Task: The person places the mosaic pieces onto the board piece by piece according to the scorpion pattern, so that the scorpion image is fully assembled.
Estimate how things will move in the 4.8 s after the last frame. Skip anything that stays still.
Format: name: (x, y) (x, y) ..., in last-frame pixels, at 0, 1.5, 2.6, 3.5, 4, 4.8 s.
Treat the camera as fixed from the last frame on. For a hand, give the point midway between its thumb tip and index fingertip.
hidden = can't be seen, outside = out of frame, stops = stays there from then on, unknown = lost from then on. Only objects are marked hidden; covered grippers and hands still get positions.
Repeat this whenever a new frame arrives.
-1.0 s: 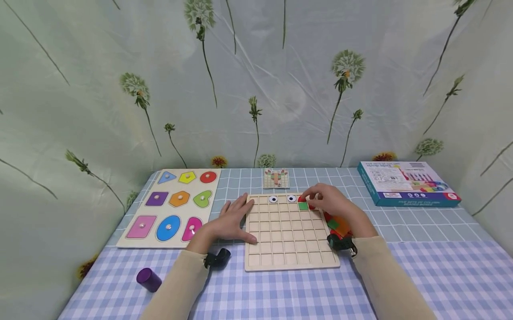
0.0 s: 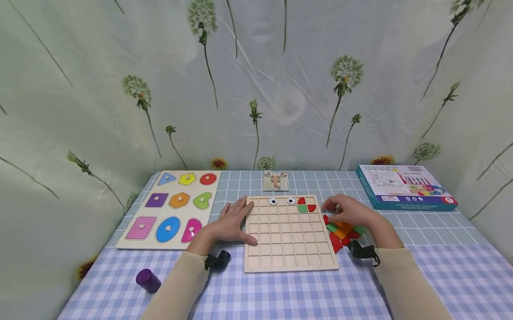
red quarter-circle mosaic piece: (326, 219) (327, 218) (320, 210) (296, 200) (273, 196) (262, 200)
right hand: (322, 217) (325, 217) (319, 209) (293, 202) (270, 198) (259, 200)

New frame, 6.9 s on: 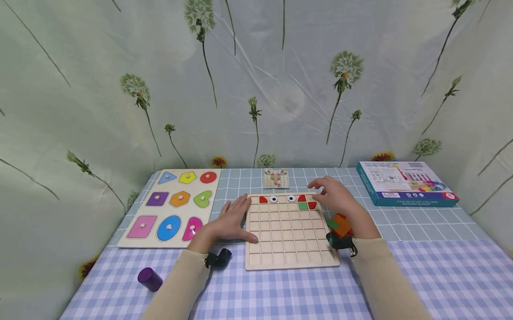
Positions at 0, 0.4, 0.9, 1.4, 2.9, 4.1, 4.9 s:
red quarter-circle mosaic piece: (330, 204) (330, 204) (329, 202) (328, 197) (293, 201) (259, 208) (254, 207)
right hand: (309, 194) (320, 197) (326, 205) (326, 199) (292, 202) (258, 211) (256, 208)

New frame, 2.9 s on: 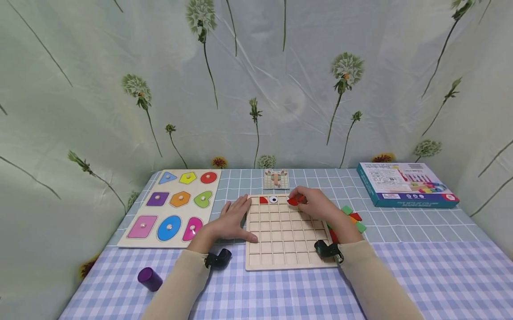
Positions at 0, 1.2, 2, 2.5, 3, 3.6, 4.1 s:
red quarter-circle mosaic piece: (293, 202) (259, 209) (255, 207) stops
right hand: (293, 203) (259, 211) (256, 209) (256, 209) (257, 209) (278, 205) (300, 208)

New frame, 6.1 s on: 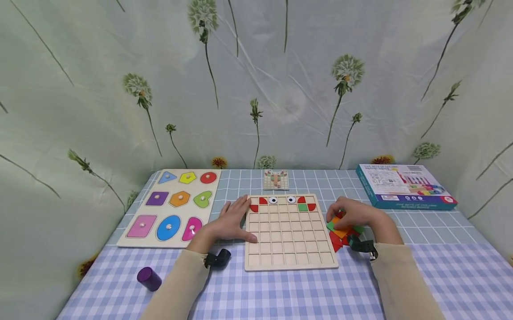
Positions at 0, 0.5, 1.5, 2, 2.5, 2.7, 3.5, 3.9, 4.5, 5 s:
green square mosaic piece: (331, 225) (327, 214) (315, 202) (304, 205) (286, 205) (282, 206) (274, 208) stops
right hand: (330, 228) (328, 217) (313, 202) (302, 204) (285, 206) (280, 207) (272, 209) (274, 209) (276, 212) (291, 209)

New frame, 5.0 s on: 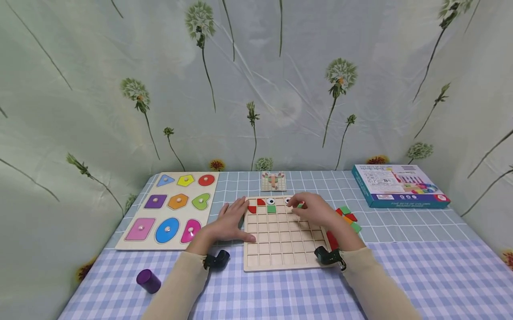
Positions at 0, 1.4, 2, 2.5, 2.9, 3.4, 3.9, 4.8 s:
red quarter-circle mosaic piece: (339, 212) (339, 212) (339, 212) (339, 212) (339, 212) (334, 211) (331, 206) (313, 203)
right hand: (289, 210) (330, 202) (335, 211) (337, 214) (337, 214) (334, 214) (329, 206) (310, 203)

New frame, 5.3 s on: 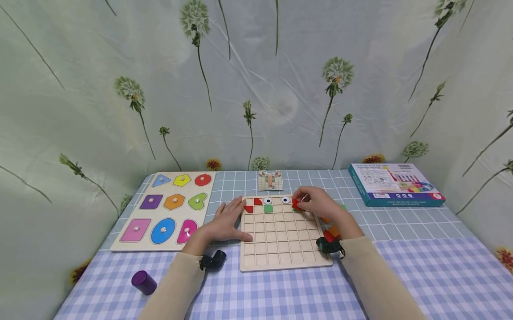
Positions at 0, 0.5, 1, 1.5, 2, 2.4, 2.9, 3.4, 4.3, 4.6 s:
red quarter-circle mosaic piece: (296, 204) (289, 205) (285, 206) (287, 207) (286, 207) (286, 208) hidden hidden hidden hidden
right hand: (294, 204) (285, 204) (282, 204) (282, 205) (281, 207) (280, 208) (268, 210) (263, 210) (260, 204) (256, 204)

